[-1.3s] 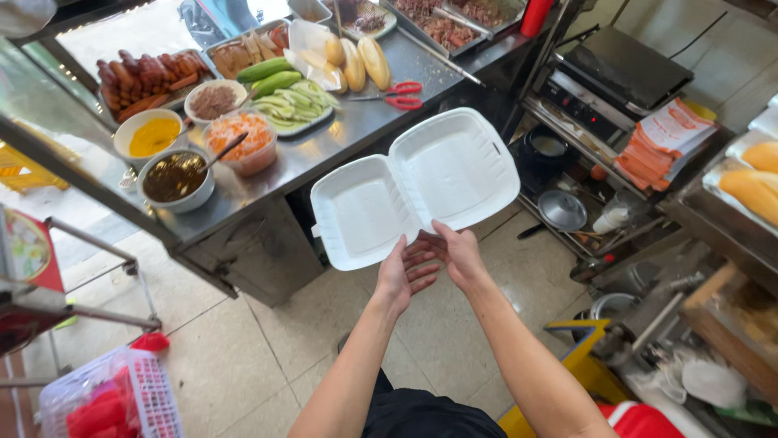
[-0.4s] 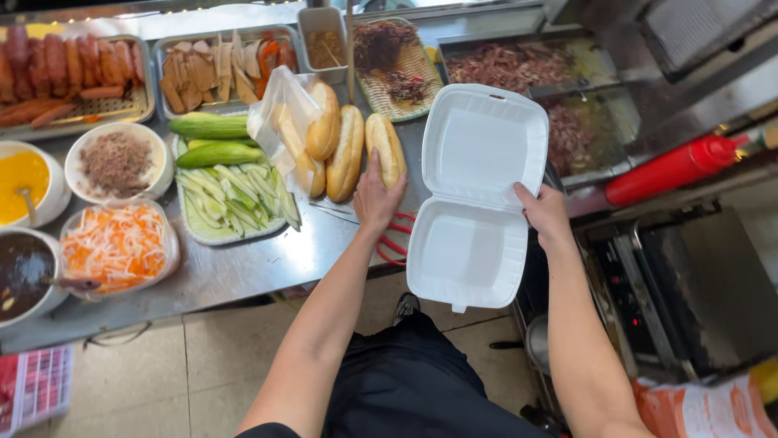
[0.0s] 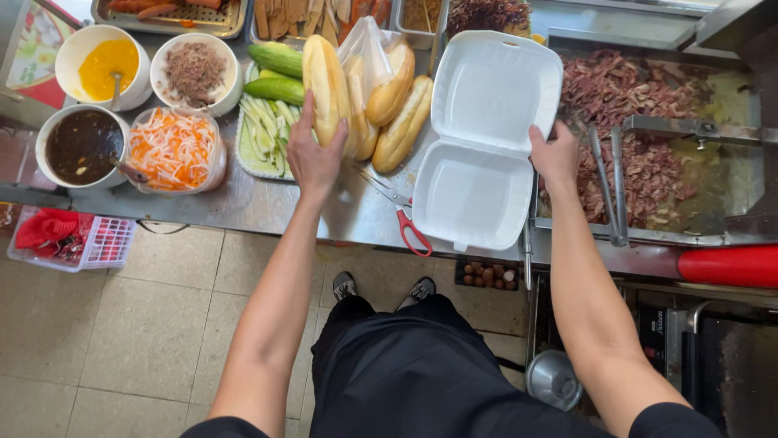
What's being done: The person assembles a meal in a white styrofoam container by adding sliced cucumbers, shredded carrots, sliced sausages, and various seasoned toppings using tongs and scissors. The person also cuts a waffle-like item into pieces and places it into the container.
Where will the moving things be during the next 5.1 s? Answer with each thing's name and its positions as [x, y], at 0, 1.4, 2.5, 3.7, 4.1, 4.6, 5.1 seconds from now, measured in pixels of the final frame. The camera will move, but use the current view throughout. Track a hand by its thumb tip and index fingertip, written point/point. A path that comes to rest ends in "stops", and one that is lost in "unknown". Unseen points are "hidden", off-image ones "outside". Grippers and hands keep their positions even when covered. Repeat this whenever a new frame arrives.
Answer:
white styrofoam clamshell container: [484, 144] [502, 136] stops
small golden baguette: [326, 89] [358, 44] stops
red-handled scissors: [399, 207] [385, 209] [389, 208] [544, 120] [539, 127] [586, 162] [574, 164]
pale green cucumber strip: hidden [309, 143] [307, 97] [512, 80] [517, 81] [500, 102] [500, 102]
metal tongs: [610, 183] [610, 183] [610, 183] [610, 183] [610, 183] [610, 183] [633, 163]
left hand: [346, 122]/[306, 86] [322, 156]/[319, 157] [294, 85]/[289, 78] [501, 73]/[496, 74] [505, 75]/[499, 85] [472, 99]/[460, 89] [446, 109]/[436, 100]
right hand: [531, 129]/[540, 124] [399, 233]/[403, 206] [389, 237]/[387, 215] [556, 118]/[529, 135] [544, 127]/[524, 139] [591, 182]/[600, 177] [626, 192]/[645, 187]

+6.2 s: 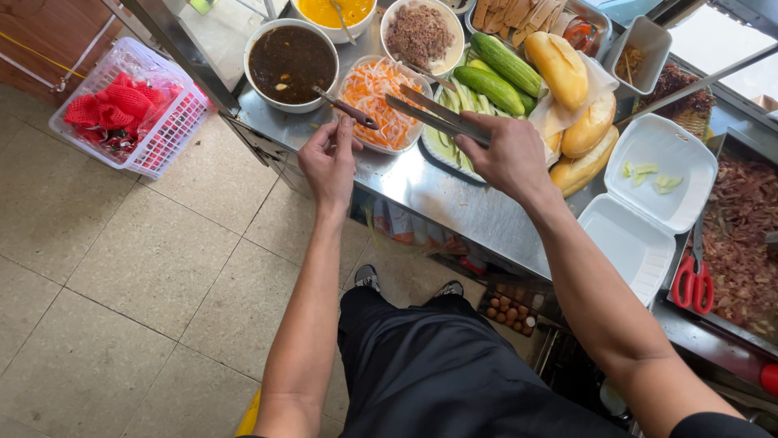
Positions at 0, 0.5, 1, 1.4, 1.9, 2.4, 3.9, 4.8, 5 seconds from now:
metal tongs: [444, 119] [476, 110] [725, 198] [705, 227] [716, 235] [718, 217] [712, 189] [613, 44] [609, 47]
pinch of shredded carrot and radish: hidden [406, 61] [672, 137] [656, 178] stops
brown pork roll slice: hidden hidden hidden hidden hidden hidden [642, 160] [645, 184] [645, 184]
left hand: [345, 121]/[354, 128] [366, 102]/[375, 105] [609, 156]/[606, 161] [671, 200]/[663, 201] [658, 203]/[647, 201] [631, 194]/[617, 190] [621, 120]/[618, 122] [557, 76]/[555, 78] [555, 72]/[552, 74]
right hand: [458, 140]/[460, 116] [503, 141]/[507, 115] [755, 233]/[774, 217] [738, 253]/[754, 241] [755, 259]/[764, 247] [759, 242]/[774, 226] [745, 201]/[749, 194] [621, 40]/[633, 29] [620, 42]/[626, 29]

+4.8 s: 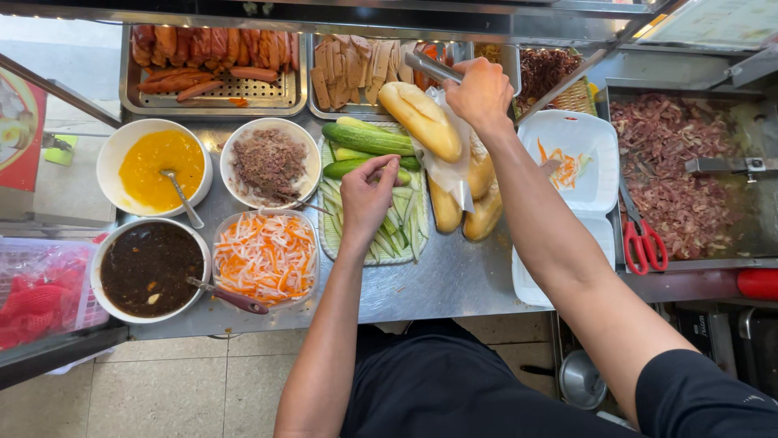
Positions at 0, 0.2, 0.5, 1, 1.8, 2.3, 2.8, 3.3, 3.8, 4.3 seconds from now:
metal tongs: [445, 72] [441, 76] [481, 80] [635, 198] [267, 83] [186, 71] [179, 60] [165, 59] [258, 78] [577, 208]
pale ham slice: hidden hidden [439, 54] [570, 164] [551, 170] stops
bunch of pink sausage strips: hidden hidden hidden hidden [185, 72] [185, 72] [180, 61] [171, 70] [229, 73] [496, 200]
left hand: [395, 162]/[397, 157] [392, 159]/[393, 154] [418, 156]/[419, 152] [488, 176]/[489, 173] [286, 168]/[290, 161] [220, 167]/[229, 159] [193, 165]/[203, 157] [179, 179]/[191, 170] [196, 149]/[205, 145] [519, 179]/[514, 184]
right hand: [444, 83]/[450, 66] [444, 86]/[444, 70] [497, 99]/[499, 81] [649, 219]/[656, 205] [289, 100]/[285, 76] [220, 79]/[206, 58] [203, 68]/[189, 48] [184, 63]/[162, 47] [293, 90]/[285, 69] [611, 227]/[595, 205]

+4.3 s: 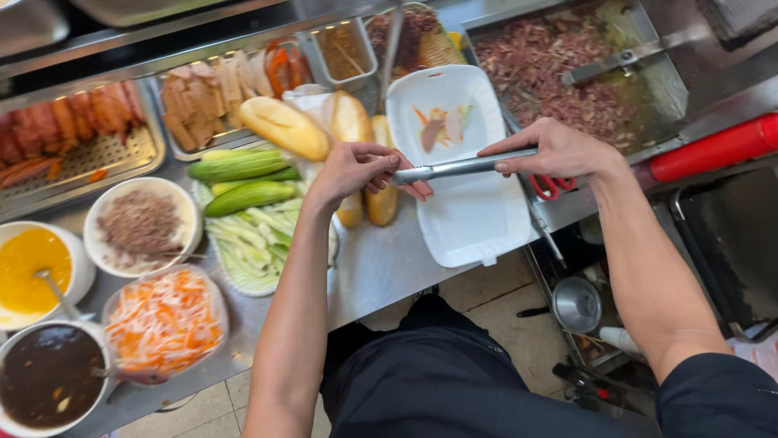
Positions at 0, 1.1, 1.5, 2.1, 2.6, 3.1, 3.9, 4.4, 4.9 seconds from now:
white styrofoam clamshell container: [459, 167] [459, 167] [459, 167] [459, 167] [459, 167] [459, 167] [459, 172] [455, 179] [487, 183]
red-handled scissors: [537, 170] [528, 158] [533, 211] [469, 169] [461, 169] [533, 167] [534, 178] stops
metal tongs: [464, 165] [583, 132] [583, 132] [583, 132] [583, 132] [583, 132] [575, 128] [552, 119] [558, 150]
bunch of pink sausage strips: [406, 178] [420, 149] [427, 120] [433, 127] [440, 130] [439, 145] stops
left hand: [398, 158]/[401, 162] [440, 133]/[431, 130] [429, 106]/[429, 108] [432, 114]/[430, 118] [443, 120]/[443, 127] [424, 122]/[415, 129] [413, 166]/[397, 148] [411, 179]/[393, 156] [443, 172]/[429, 149]
right hand: [499, 173]/[481, 156] [549, 191]/[555, 158] [539, 193]/[518, 201] [490, 164]/[466, 186] [484, 165]/[462, 186] [536, 187]/[561, 175] [585, 156]/[594, 146] [558, 139]/[562, 126] [581, 174]/[586, 152]

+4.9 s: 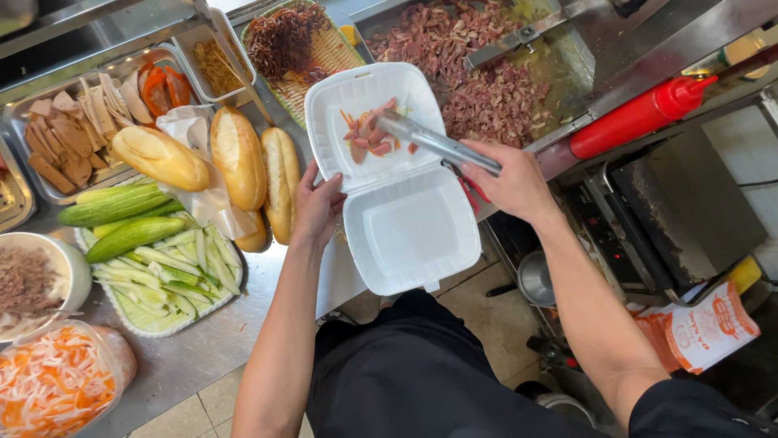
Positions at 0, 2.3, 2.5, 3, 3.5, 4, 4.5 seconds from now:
white styrofoam clamshell container: [393, 179] [356, 200] stops
metal tongs: [440, 142] outside outside [391, 179] [385, 167] [395, 159] [400, 166]
pale yellow clump of topping: hidden outside outside [329, 174] [327, 157] [335, 146] [340, 154]
left hand: [339, 177]/[324, 153] outside outside [235, 217]/[249, 215] [312, 200]/[317, 202] [318, 163]/[313, 157] [341, 167]/[336, 154]
right hand: [467, 164]/[472, 138] outside outside [410, 205]/[421, 179] [407, 185]/[412, 163] [419, 179]/[420, 160] [428, 181]/[427, 166]

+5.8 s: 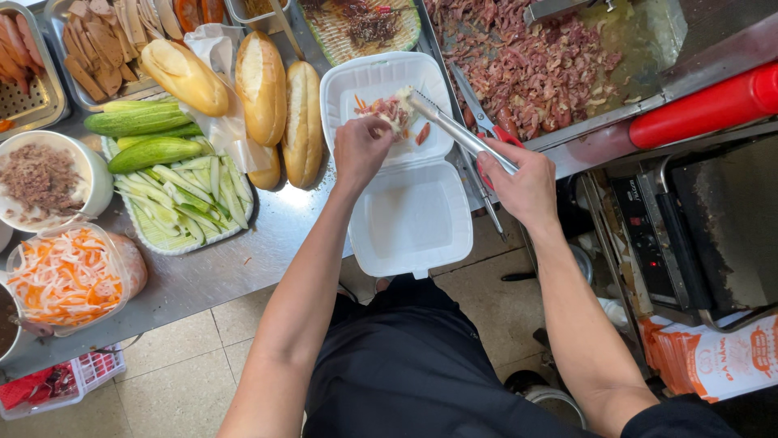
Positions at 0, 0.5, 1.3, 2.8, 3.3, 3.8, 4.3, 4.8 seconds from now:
metal tongs: [462, 133] [458, 132] [460, 133] outside outside outside [404, 141] [406, 130]
pale yellow clump of topping: [399, 109] [389, 120] [390, 116] [359, 117] stops
left hand: [389, 134]/[388, 127] [374, 117]/[370, 107] [371, 121]/[370, 119] outside outside outside/[19, 170] [234, 161]/[259, 163] [258, 152]/[270, 148]
right hand: [477, 157]/[484, 140] [479, 154]/[487, 135] [485, 157]/[486, 140] outside outside outside [418, 170]/[436, 141] [431, 163]/[440, 136]

